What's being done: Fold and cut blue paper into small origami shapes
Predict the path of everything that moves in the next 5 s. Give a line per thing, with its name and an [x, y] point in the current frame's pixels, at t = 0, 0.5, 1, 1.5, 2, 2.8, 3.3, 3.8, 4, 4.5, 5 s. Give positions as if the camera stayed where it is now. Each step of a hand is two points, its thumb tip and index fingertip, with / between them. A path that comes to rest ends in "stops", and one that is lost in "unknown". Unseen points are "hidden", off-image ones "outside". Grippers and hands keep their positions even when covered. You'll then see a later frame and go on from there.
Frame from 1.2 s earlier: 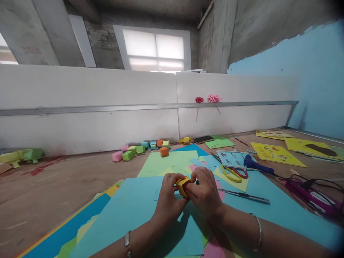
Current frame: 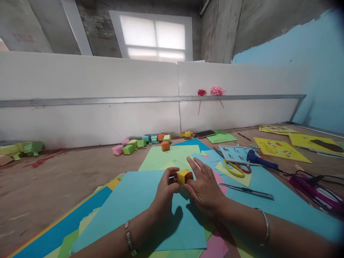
yellow origami box: [184, 177] [184, 179] [185, 175] [177, 169] [177, 169] [181, 172] [183, 174] stops
small blue origami box: hidden hidden hidden [190, 181] [190, 174] [190, 174] [192, 172] [189, 174] [189, 175] [190, 177] [186, 179]
left hand: [176, 190]/[178, 171] [175, 190]/[177, 172] [183, 179]/[188, 171] [178, 168]/[179, 162] [178, 172]/[179, 158] [179, 171]/[182, 163] [182, 169]/[184, 165] [180, 168]/[185, 165] [187, 175]/[188, 168] [192, 184]/[187, 167] [190, 184]/[185, 167]
right hand: [184, 184]/[188, 191] [183, 186]/[188, 193] [187, 183]/[183, 179] [184, 192]/[189, 162] [191, 182]/[188, 171] [194, 179]/[193, 174] [194, 178]/[192, 172] [193, 178]/[190, 170] [194, 177]/[188, 170] [192, 178]/[189, 172] [195, 177]/[186, 174]

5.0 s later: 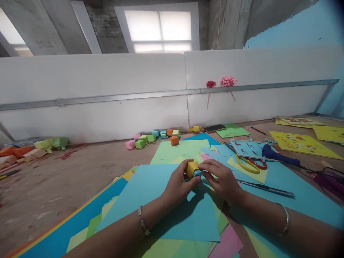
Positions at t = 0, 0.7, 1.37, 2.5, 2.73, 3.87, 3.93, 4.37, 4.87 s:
yellow origami box: [192, 169] [193, 171] [143, 135] hidden hidden hidden hidden [186, 131] [186, 131]
left hand: [201, 178]/[196, 161] [201, 178]/[198, 162] [146, 131]/[147, 132] [187, 131]/[185, 128] unknown
right hand: [206, 171]/[197, 168] [205, 173]/[199, 171] [203, 177]/[199, 178] [204, 183]/[197, 184] [203, 181]/[197, 183] stops

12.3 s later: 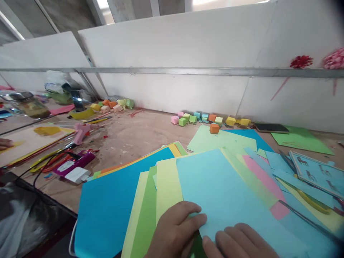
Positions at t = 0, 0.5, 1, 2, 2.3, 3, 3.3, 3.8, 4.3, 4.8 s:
light blue paper sheet: [220, 197] [199, 187] [203, 191] [206, 191] [205, 194] [206, 194] [205, 194] [209, 201] [215, 201] [215, 201]
left hand: [198, 227]/[203, 217] [171, 207]/[174, 207] [171, 205]/[171, 206] [176, 209]/[178, 202] [176, 210]/[180, 204] [178, 213]/[178, 202] [177, 211]/[178, 204] [178, 212]/[180, 203] [180, 218]/[182, 209] [160, 199]/[162, 199]

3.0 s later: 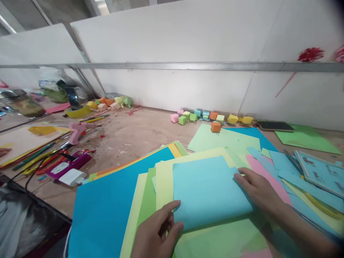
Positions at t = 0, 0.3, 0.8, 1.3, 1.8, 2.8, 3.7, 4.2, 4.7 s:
light blue paper sheet: [207, 193] [208, 194] [209, 201] [214, 202] [214, 201] [211, 202] [212, 193] [214, 195] [217, 199]
left hand: [178, 218]/[179, 205] [178, 216]/[179, 208] [179, 217]/[180, 207] [181, 223]/[183, 213] [160, 203]/[162, 203] [178, 184]/[180, 179] [186, 167]/[188, 168] [188, 167]/[186, 168] [186, 169]/[186, 172]
right hand: [235, 173]/[237, 178] [234, 179]/[242, 188] [233, 179]/[243, 188] [235, 176]/[242, 183] [231, 179]/[238, 184] [231, 179]/[237, 185] [242, 166]/[238, 161] [244, 166]/[239, 164] [242, 168]/[238, 170]

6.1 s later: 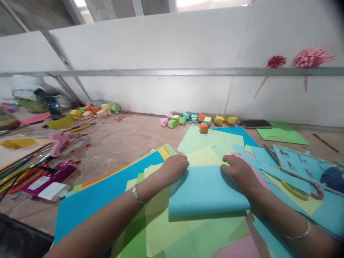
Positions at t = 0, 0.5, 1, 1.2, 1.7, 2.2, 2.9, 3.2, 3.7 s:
left hand: [178, 168]/[182, 173] [200, 164]/[190, 167] unknown
right hand: [227, 165]/[226, 171] [226, 166]/[224, 171] [226, 168]/[224, 171] [227, 168]/[223, 170] [212, 172]/[211, 177] [220, 204]/[212, 204] unknown

